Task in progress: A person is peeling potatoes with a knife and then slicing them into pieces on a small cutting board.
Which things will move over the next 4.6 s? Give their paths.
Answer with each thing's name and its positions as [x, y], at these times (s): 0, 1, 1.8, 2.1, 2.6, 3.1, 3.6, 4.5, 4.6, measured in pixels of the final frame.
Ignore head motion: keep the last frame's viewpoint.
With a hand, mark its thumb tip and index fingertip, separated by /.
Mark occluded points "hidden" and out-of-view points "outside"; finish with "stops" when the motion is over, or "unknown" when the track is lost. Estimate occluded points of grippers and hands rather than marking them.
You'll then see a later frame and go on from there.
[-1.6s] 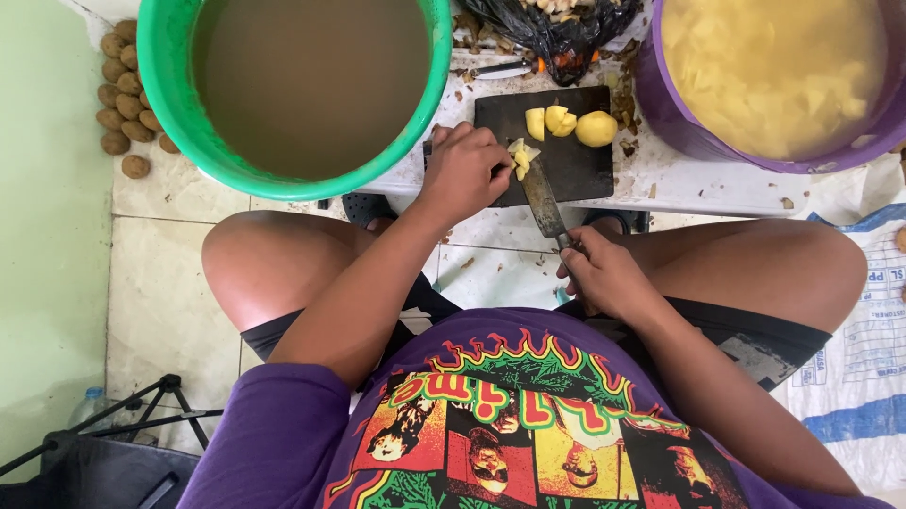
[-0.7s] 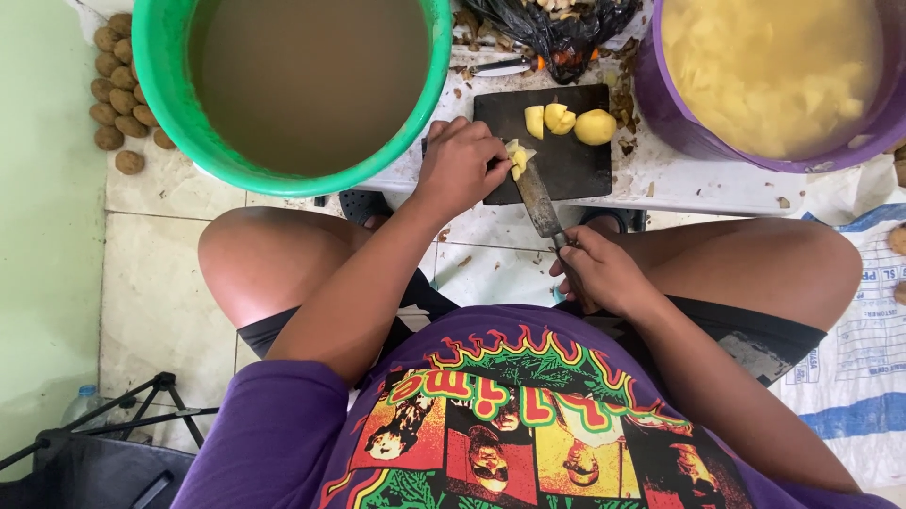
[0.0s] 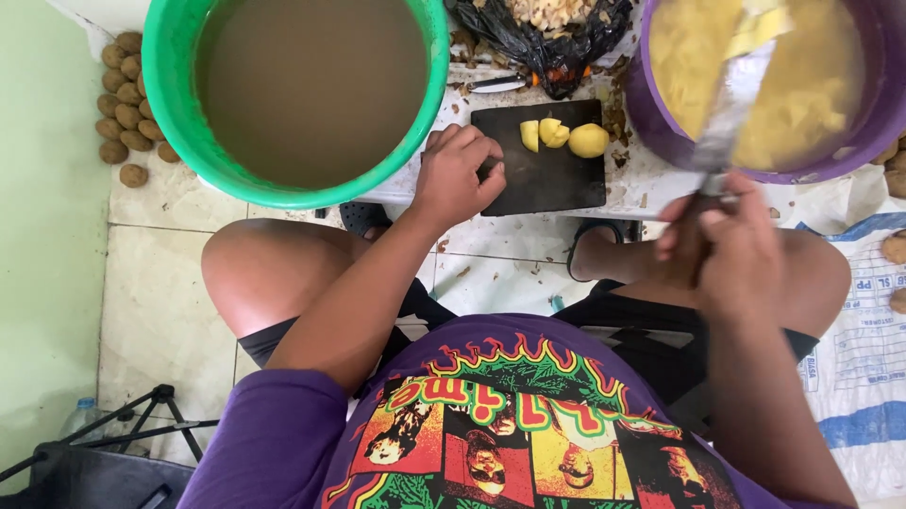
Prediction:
large knife with dark handle: [718, 141] [828, 133] [847, 133] [819, 136] [554, 157] [543, 189] [532, 194] stops
peeled potato wedge: [529, 134] [529, 134] [527, 143] [520, 147] [488, 159] [503, 158] stops
left hand: [496, 165]/[498, 157] [519, 168]/[523, 130] [530, 158]/[531, 131] [524, 159]/[525, 134] [485, 163]/[495, 150] [498, 162]/[500, 146] stops
right hand: [708, 221]/[716, 189] [802, 210]/[840, 172] [821, 212]/[854, 175] [776, 223]/[833, 176] [567, 222]/[576, 189] [555, 243]/[562, 210] [549, 243]/[555, 214] stops

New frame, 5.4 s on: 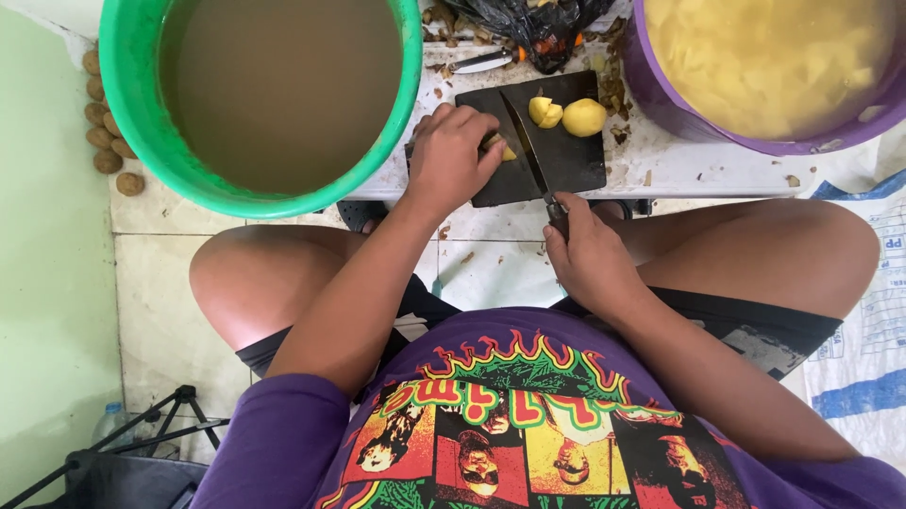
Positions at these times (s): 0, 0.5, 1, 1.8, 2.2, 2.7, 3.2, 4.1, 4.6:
large knife with dark handle: [538, 170] [537, 169] [536, 180] [529, 188] [530, 192] [536, 207] [546, 217] [535, 199] [534, 203]
left hand: [502, 140]/[493, 130] [480, 111]/[468, 125] [488, 151]/[484, 143] [488, 147]/[490, 141] [488, 147]/[492, 140] [491, 147]/[499, 137] [490, 150]/[505, 134] [485, 150]/[486, 145] [485, 149]/[486, 146]
right hand: [551, 228]/[561, 198] [549, 229]/[558, 195] [550, 234]/[558, 203] [546, 243]/[552, 213] [548, 244]/[553, 218] [554, 259]/[557, 234] [566, 273]/[573, 252] [555, 255]/[559, 231] [550, 254]/[556, 236]

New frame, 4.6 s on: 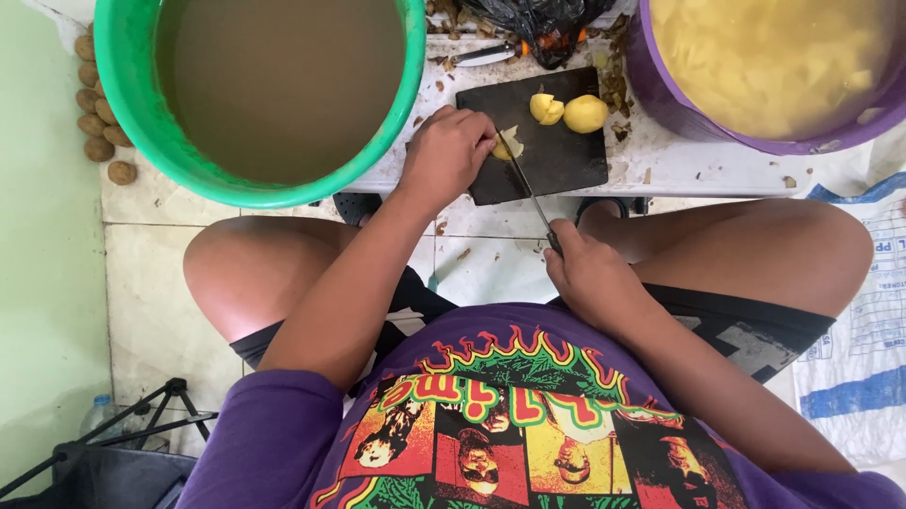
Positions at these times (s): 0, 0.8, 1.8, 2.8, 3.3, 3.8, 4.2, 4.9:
large knife with dark handle: [534, 198] [541, 208] [537, 203] [534, 197] [532, 198] [532, 204] [532, 205] [551, 227]
right hand: [549, 250]/[555, 232] [562, 265]/[566, 245] [558, 263]/[564, 242] [551, 255]/[557, 233] [550, 255]/[555, 232] [549, 258]/[555, 239] [549, 255]/[553, 240] [575, 282]/[582, 271]

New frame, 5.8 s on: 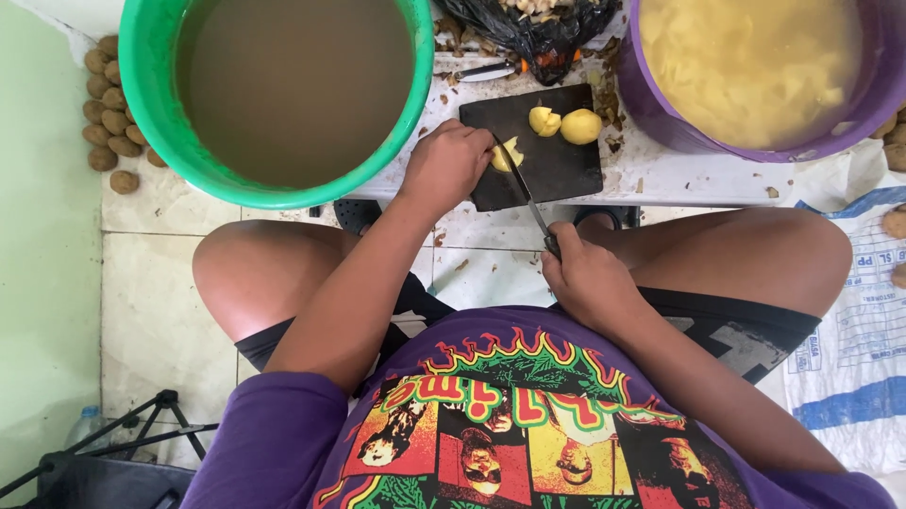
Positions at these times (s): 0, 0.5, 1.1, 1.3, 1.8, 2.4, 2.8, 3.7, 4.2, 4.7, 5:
large knife with dark handle: [529, 199] [530, 201] [530, 207] [533, 211] [532, 213] [554, 208] [529, 195] [529, 197] [528, 200] [531, 207] [537, 214]
right hand: [547, 256]/[554, 236] [545, 254]/[553, 238] [548, 262]/[553, 245] [552, 262]/[555, 249] [549, 263]/[553, 252] [572, 262]/[578, 243] [554, 247]/[557, 229] [549, 249]/[555, 232] [546, 251]/[553, 235] [548, 257]/[555, 248] [558, 269]/[565, 258]

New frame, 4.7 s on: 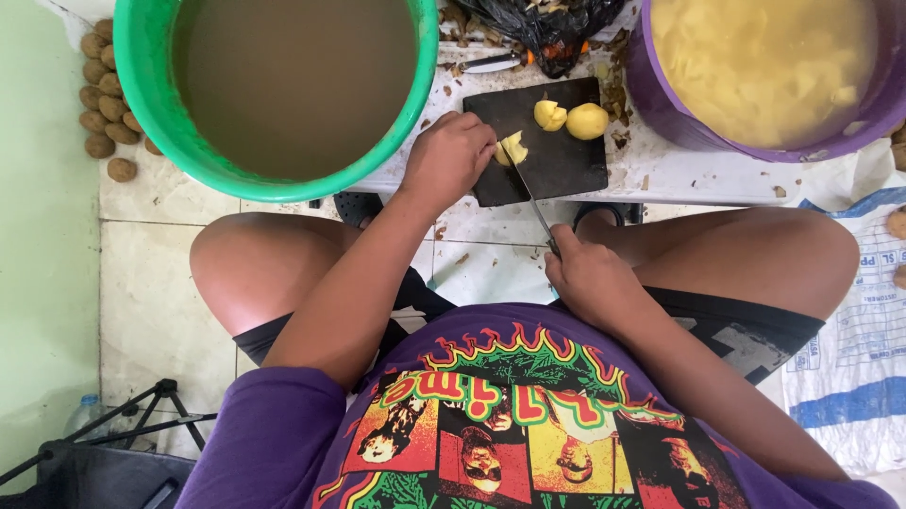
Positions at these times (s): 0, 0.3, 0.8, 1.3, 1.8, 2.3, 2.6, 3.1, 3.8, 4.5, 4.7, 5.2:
large knife with dark handle: [535, 204] [541, 211] [566, 214] [543, 213] [537, 201] [533, 197] [531, 197] [532, 206] [557, 233] [532, 194] stops
right hand: [551, 255]/[558, 245] [561, 267]/[568, 256] [587, 271]/[592, 251] [563, 263]/[565, 243] [555, 252]/[557, 234] [546, 248]/[552, 229] [547, 247]/[551, 229] [546, 255]/[549, 240] [580, 282]/[584, 277] [550, 245]/[554, 226] stops

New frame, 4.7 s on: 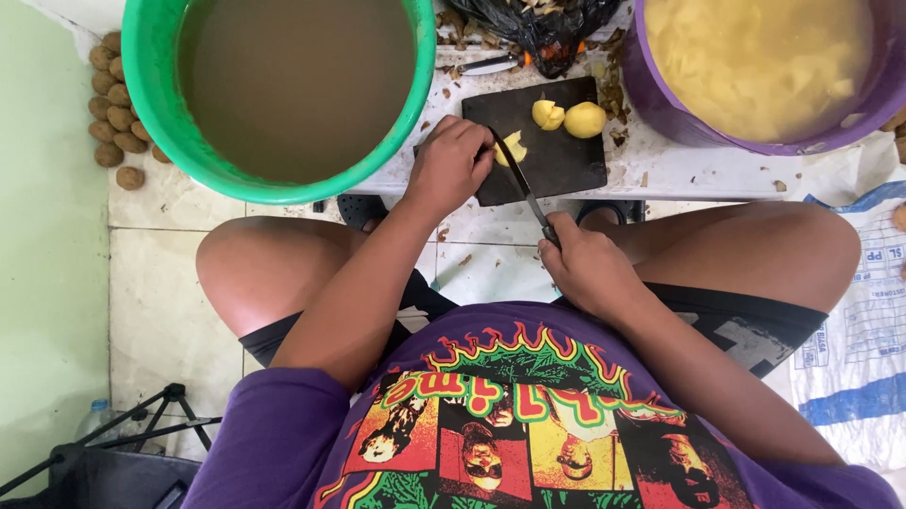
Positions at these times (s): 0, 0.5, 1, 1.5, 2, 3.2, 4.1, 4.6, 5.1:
right hand: [547, 242]/[551, 224] [546, 241]/[551, 225] [546, 242]/[550, 226] [544, 248]/[547, 232] [554, 256]/[556, 244] [556, 238]/[560, 222] [548, 241]/[552, 226] [550, 250]/[553, 238] [553, 252]/[559, 243]

